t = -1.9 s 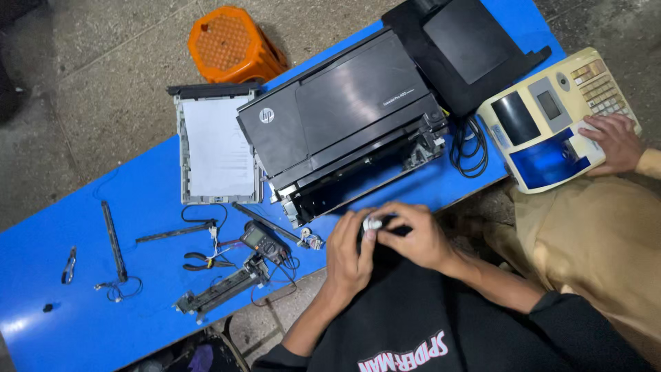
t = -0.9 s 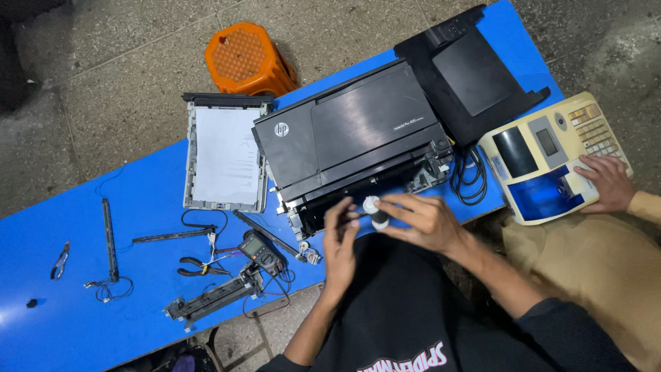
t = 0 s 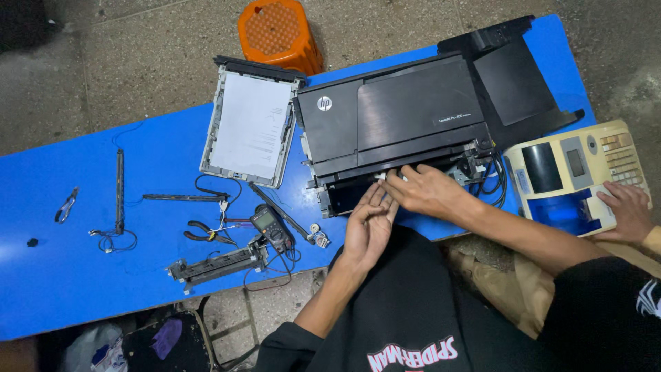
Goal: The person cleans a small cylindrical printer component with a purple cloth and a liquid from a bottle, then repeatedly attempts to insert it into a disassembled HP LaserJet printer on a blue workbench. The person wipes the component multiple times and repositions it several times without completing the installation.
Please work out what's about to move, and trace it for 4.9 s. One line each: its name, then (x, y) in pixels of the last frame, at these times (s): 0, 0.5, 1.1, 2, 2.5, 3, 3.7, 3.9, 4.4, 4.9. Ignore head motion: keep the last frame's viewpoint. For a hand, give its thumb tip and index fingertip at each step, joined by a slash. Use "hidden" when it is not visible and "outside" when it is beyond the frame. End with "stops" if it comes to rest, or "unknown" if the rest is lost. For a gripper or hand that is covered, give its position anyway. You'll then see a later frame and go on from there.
black pickup roller with white ends: (389, 176) (388, 175) (387, 175) (387, 177) (388, 177) (389, 177) (393, 177) (393, 176) (408, 177) (408, 194)
left hand: (381, 209)/(382, 179) (376, 205)/(373, 179) (373, 203)/(369, 178) (382, 199)/(371, 177) (391, 208)/(379, 179) (402, 215)/(374, 180) (388, 212)/(379, 181) (392, 213)/(381, 181) (399, 211)/(394, 185) (401, 214)/(397, 207)
right hand: (404, 195)/(389, 178) (410, 181)/(408, 175) (401, 191)/(403, 181) (399, 192)/(403, 177) (403, 192)/(404, 182) (404, 194)/(405, 181) (402, 195)/(410, 181) (402, 198)/(410, 182) (410, 198)/(424, 184) (409, 204)/(423, 185)

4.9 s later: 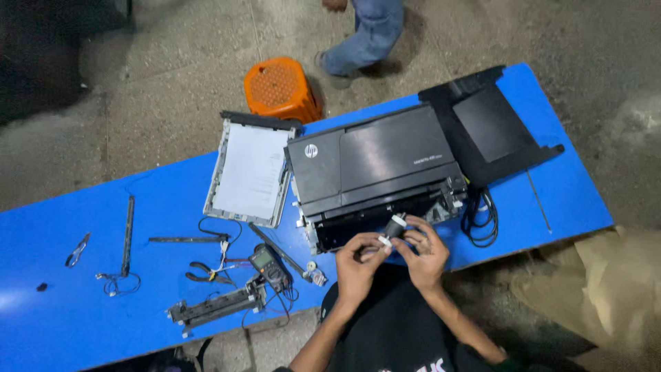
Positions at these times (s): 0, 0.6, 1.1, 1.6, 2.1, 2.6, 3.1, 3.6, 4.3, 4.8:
black pickup roller with white ends: (393, 229) (386, 247) (382, 254) (370, 242) (371, 234) (374, 224) (377, 217) (374, 215) (374, 216) (380, 214)
left hand: (387, 249)/(382, 242) (384, 265)/(379, 241) (381, 270)/(379, 240) (377, 252)/(365, 234) (379, 234)/(371, 225) (378, 231)/(368, 215) (367, 234)/(364, 224) (362, 228)/(360, 215) (360, 228)/(360, 223) (365, 240)/(348, 215)
right hand: (395, 240)/(406, 220) (391, 265)/(393, 233) (391, 268)/(382, 237) (380, 257)/(390, 241) (378, 246)/(385, 228) (377, 242)/(388, 218) (373, 233)/(388, 212) (368, 228)/(384, 209) (367, 229)/(384, 207) (373, 222)/(389, 208)

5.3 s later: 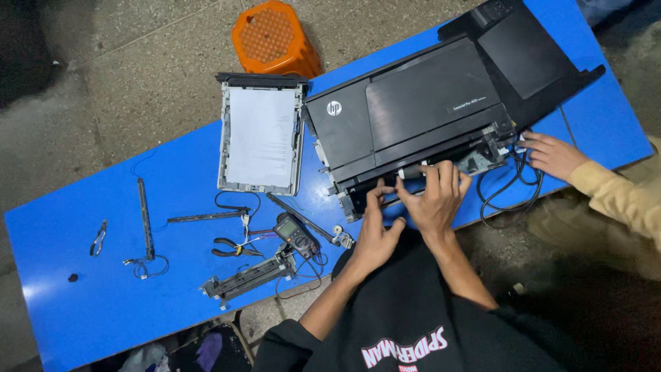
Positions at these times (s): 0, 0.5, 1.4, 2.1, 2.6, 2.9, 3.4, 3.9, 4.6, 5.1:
left hand: (400, 220)/(387, 189) (396, 221)/(387, 188) (398, 223)/(387, 188) (405, 223)/(388, 193) (408, 223)/(392, 191) (410, 225)/(393, 194) (417, 221)/(397, 194) (424, 213)/(390, 180) (414, 219)/(385, 175) (405, 223)/(384, 176)
right hand: (400, 178)/(418, 169) (402, 184)/(427, 174) (408, 190)/(420, 169) (407, 189)/(421, 171) (407, 189)/(422, 173) (408, 190)/(421, 174) (410, 188)/(421, 171) (408, 187)/(424, 169) (402, 182)/(424, 171) (394, 180)/(421, 167)

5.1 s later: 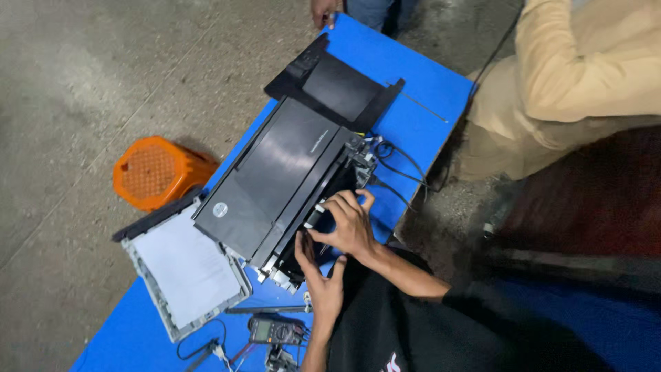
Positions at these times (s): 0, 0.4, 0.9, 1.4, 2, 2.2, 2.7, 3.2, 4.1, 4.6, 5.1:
black pickup roller with white ends: (314, 217) (316, 216) (325, 210) (327, 269) (369, 249) (383, 254) (379, 267) (381, 264) (365, 250) (363, 249) (366, 240)
white round roller end cap: hidden hidden hidden hidden hidden hidden hidden (382, 259) (372, 241) (373, 236) (377, 228)
left hand: (343, 259)/(300, 233) (346, 259)/(304, 232) (349, 257)/(304, 232) (339, 274)/(317, 250) (377, 249)/(354, 232) (375, 251)/(365, 235) (382, 259)/(374, 248) (384, 253)/(379, 241) (384, 250)/(355, 234) (387, 252)/(357, 235) (379, 255)/(350, 236)
right hand: (310, 231)/(322, 208) (311, 230)/(328, 210) (320, 221)/(337, 205) (341, 289)/(340, 254) (394, 246)/(381, 235) (401, 253)/(387, 237) (394, 270)/(383, 248) (392, 263)/(386, 247) (380, 236)/(373, 226) (376, 231)/(373, 221) (378, 229)/(377, 220)

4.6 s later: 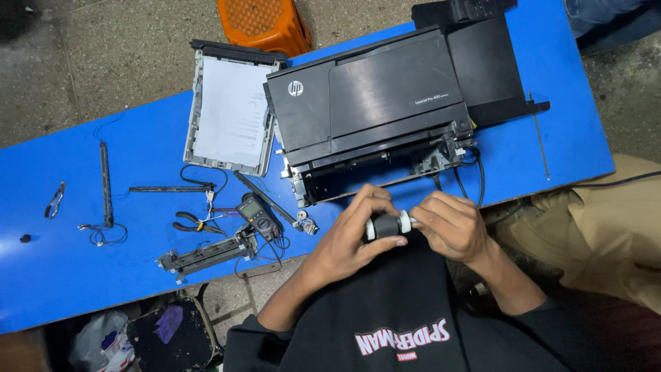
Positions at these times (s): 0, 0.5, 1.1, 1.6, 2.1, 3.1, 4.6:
black pickup roller with white ends: (386, 225) (396, 220) (382, 208) (360, 207) (367, 201) (360, 194) (366, 208)
white round roller end cap: (405, 222) (415, 219) (401, 207) (418, 200) (392, 198) (417, 190) (393, 202)
left hand: (407, 247)/(395, 211) (397, 242)/(387, 205) (377, 223)/(376, 195) (361, 219)/(356, 196) (367, 213)/(362, 185) (362, 208)/(364, 184) (360, 228)/(359, 197)
right hand: (409, 220)/(415, 210) (413, 220)/(419, 212) (404, 222)/(406, 199) (413, 214)/(424, 191) (391, 213)/(406, 200) (400, 202)/(400, 184) (384, 203)/(387, 195)

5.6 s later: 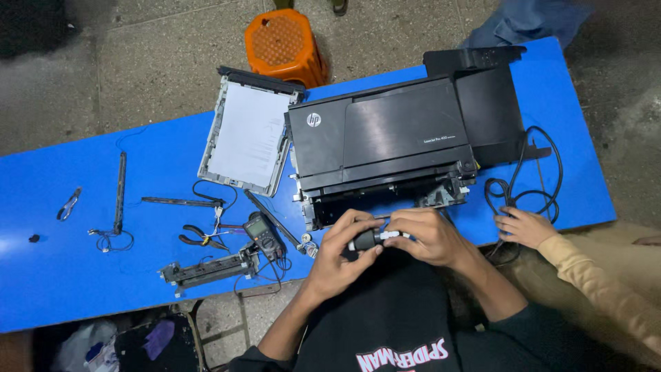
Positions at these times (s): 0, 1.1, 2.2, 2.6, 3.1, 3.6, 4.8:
black pickup roller with white ends: (365, 241) (351, 229) (375, 221) (377, 226) (360, 223) (365, 224) (373, 227)
white round roller end cap: (402, 236) (418, 213) (397, 216) (395, 222) (420, 213) (396, 218) (388, 225)
left hand: (380, 250)/(381, 221) (370, 233)/(369, 214) (391, 233)/(380, 192) (389, 236)/(385, 196) (378, 229)/(376, 209) (384, 231)/(383, 209) (377, 242)/(380, 201)
right hand: (387, 242)/(389, 232) (426, 215)/(404, 209) (398, 230)/(399, 205) (397, 228)/(396, 209) (417, 221)/(423, 201) (397, 230)/(408, 207) (394, 236)/(392, 217)

